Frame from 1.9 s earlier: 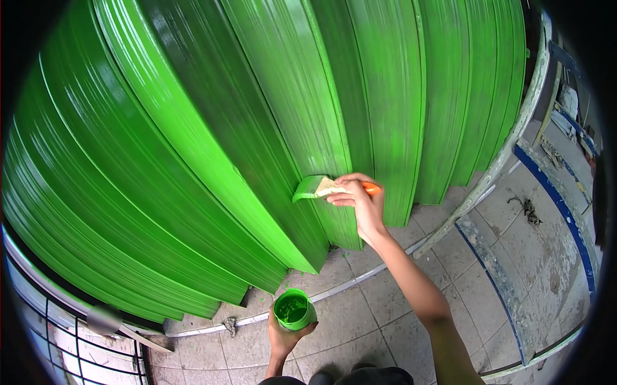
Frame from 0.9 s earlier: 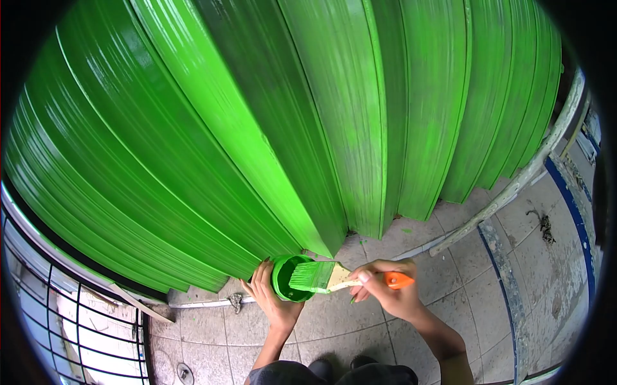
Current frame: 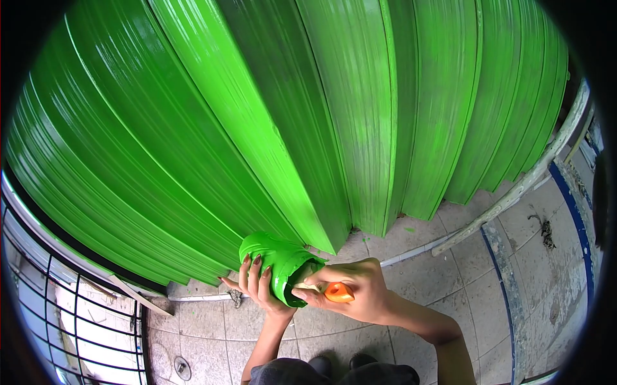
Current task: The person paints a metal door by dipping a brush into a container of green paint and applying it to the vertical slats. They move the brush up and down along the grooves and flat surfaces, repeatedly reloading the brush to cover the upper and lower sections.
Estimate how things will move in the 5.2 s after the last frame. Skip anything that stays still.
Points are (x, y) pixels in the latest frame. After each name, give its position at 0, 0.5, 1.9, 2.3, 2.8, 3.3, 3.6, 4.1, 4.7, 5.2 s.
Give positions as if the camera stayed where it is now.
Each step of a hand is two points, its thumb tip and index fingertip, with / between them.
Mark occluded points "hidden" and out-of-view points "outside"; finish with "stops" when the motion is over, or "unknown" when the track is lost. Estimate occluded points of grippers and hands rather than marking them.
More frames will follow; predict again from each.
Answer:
paintbrush with orange-tipped handle: (314, 282) (325, 277) (375, 273) (387, 231) (373, 167) (377, 219) (370, 136) (378, 197) (363, 120) (357, 137)
green paint container: (281, 269) (297, 267) (324, 272) (326, 274) (321, 280) stops
left hand: (303, 275)/(267, 268) (307, 274)/(273, 253) (347, 288)/(314, 257) (347, 290)/(315, 259) (342, 296)/(312, 267) (340, 298)/(312, 270) stops
right hand: (306, 295)/(312, 283) (338, 287)/(324, 273) (394, 276)/(385, 279) (403, 235)/(394, 238) (387, 165)/(377, 167) (391, 213)/(382, 215) (389, 130)/(377, 134) (394, 190)/(385, 193) (392, 124)/(376, 125) (380, 137)/(366, 140)

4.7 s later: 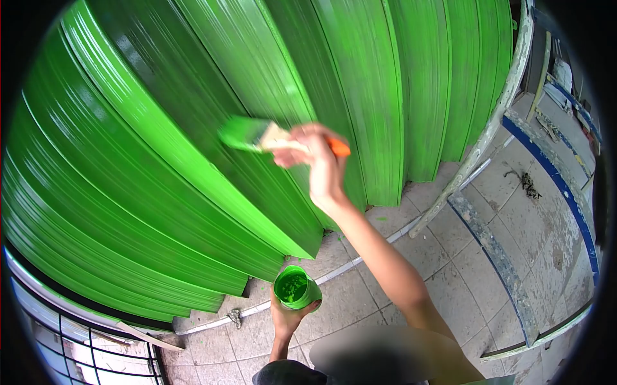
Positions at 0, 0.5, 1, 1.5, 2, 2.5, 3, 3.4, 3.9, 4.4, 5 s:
paintbrush with orange-tipped handle: (278, 139) (269, 158) (324, 237) (320, 213) (318, 182) (323, 203) (333, 218) (325, 202) (303, 180) (306, 199) (300, 190)
green paint container: (296, 288) (294, 288) (292, 289) (295, 290) (297, 291) (297, 291) (297, 291) (296, 291) (295, 290) (288, 289) (284, 282)
left hand: (319, 302)/(291, 279) (316, 302)/(287, 279) (314, 302)/(286, 279) (316, 305)/(287, 281) (317, 305)/(293, 281) (317, 305)/(290, 282) (316, 305)/(293, 282) (316, 304)/(293, 281) (316, 304)/(292, 281) (310, 303)/(282, 278) (301, 306)/(279, 264)
right hand: (305, 134)/(290, 139) (290, 152)/(277, 158) (334, 230)/(326, 234) (338, 211)/(329, 215) (339, 189)/(330, 191) (336, 201)/(328, 204) (343, 212)/(336, 216) (344, 200)/(335, 204) (325, 182)/(315, 186) (317, 188)/(310, 197) (314, 167)/(305, 179)

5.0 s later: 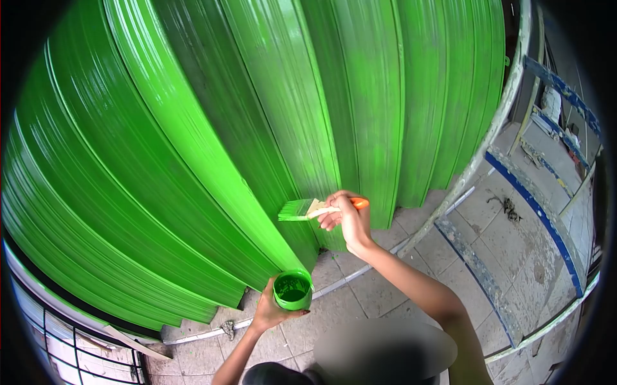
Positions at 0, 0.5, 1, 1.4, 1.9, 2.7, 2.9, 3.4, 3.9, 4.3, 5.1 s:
paintbrush with orange-tipped handle: (319, 209) (285, 131) (262, 71) (301, 190) (191, 195) (164, 184) (199, 210) (259, 194) (294, 162) (294, 130) (287, 143)
green paint container: (292, 291) (263, 288) (254, 300) (242, 269) (174, 236) (181, 237) (216, 250) (232, 235) (240, 221) (233, 236) (233, 264)
left hand: (308, 313)/(288, 275) (277, 320)/(261, 270) (283, 324)/(247, 284) (268, 288)/(212, 252) (201, 238)/(136, 222) (210, 240)/(146, 223) (242, 263)/(176, 232) (267, 255)/(200, 220) (279, 235)/(216, 206) (271, 254)/(210, 223) (265, 281)/(216, 254)
right hand: (332, 190)/(324, 200) (316, 130)/(302, 136) (290, 73)/(274, 80) (326, 166)/(312, 184) (165, 203)/(184, 200) (129, 201)/(154, 189) (203, 227)/(204, 208) (275, 185)/(264, 188) (331, 149)/(314, 158) (320, 123)/(308, 129) (302, 127)/(291, 134)

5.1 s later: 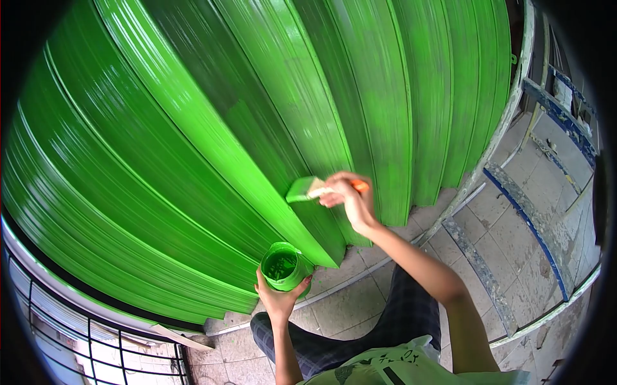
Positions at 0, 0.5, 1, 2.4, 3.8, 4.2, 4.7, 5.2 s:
paintbrush with orange-tipped handle: (322, 189) (316, 181) (276, 108) (315, 152) (326, 174) (298, 102) (318, 156) (341, 196)
green paint container: (284, 269) (286, 271) (286, 273) (288, 279) (286, 280) stops
left hand: (308, 279)/(270, 262) (306, 281)/(274, 266) (306, 283)/(276, 269) (309, 288)/(280, 272) (306, 291)/(278, 275) stops
right hand: (332, 177)/(324, 181) (333, 170)/(322, 174) (304, 94)/(289, 104) (336, 147)/(325, 149) (340, 161)/(333, 168) (320, 94)/(309, 101) (333, 143)/(325, 149) (348, 185)/(343, 189)

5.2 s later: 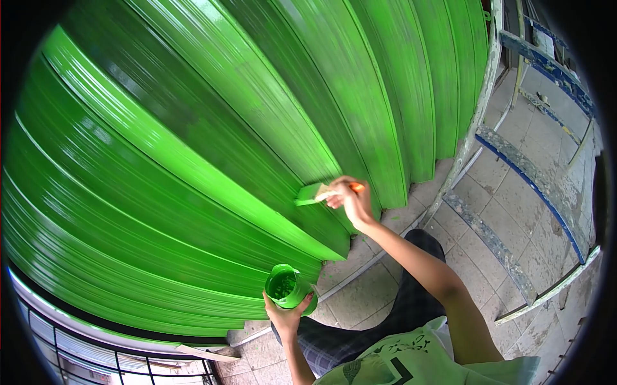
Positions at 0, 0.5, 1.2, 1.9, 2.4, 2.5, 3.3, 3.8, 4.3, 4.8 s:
paintbrush with orange-tipped handle: (325, 193) (316, 182) (329, 197) (293, 182) (249, 138) (268, 160) (292, 187) (229, 117) (303, 194) (314, 163)
right hand: (331, 180)/(325, 184) (327, 173)/(320, 176) (330, 184)/(325, 189) (305, 199)/(303, 199) (261, 160)/(261, 158) (281, 179)/(280, 178) (302, 203)/(301, 200) (234, 142)/(241, 137) (304, 204)/(308, 200) (326, 155)/(320, 160)

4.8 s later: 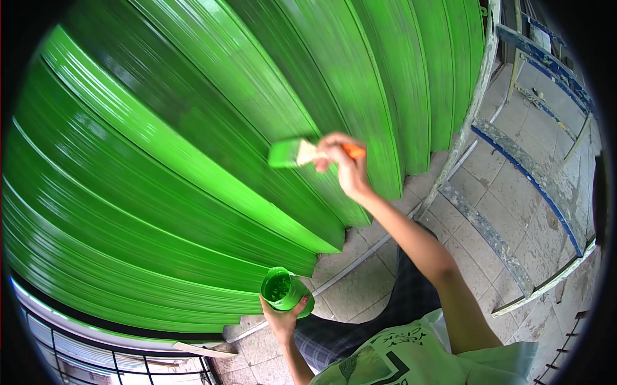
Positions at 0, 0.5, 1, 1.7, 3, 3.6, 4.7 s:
paintbrush with orange-tipped handle: (309, 152) (287, 125) (286, 136) (323, 194) (253, 295) (270, 269) (321, 202)
green paint container: (285, 291) (285, 292) (285, 292) (284, 285) (239, 289) (269, 273) (283, 250)
left hand: (305, 297)/(274, 285) (305, 298)/(275, 286) (305, 298)/(274, 284) (308, 292)/(269, 280) (264, 277)/(218, 299) (291, 272)/(238, 271) (312, 252)/(264, 242)
right hand: (322, 143)/(316, 148) (308, 118)/(299, 123) (297, 122)/(292, 128) (337, 181)/(331, 189) (235, 315)/(261, 299) (276, 284)/(271, 266) (339, 194)/(331, 199)

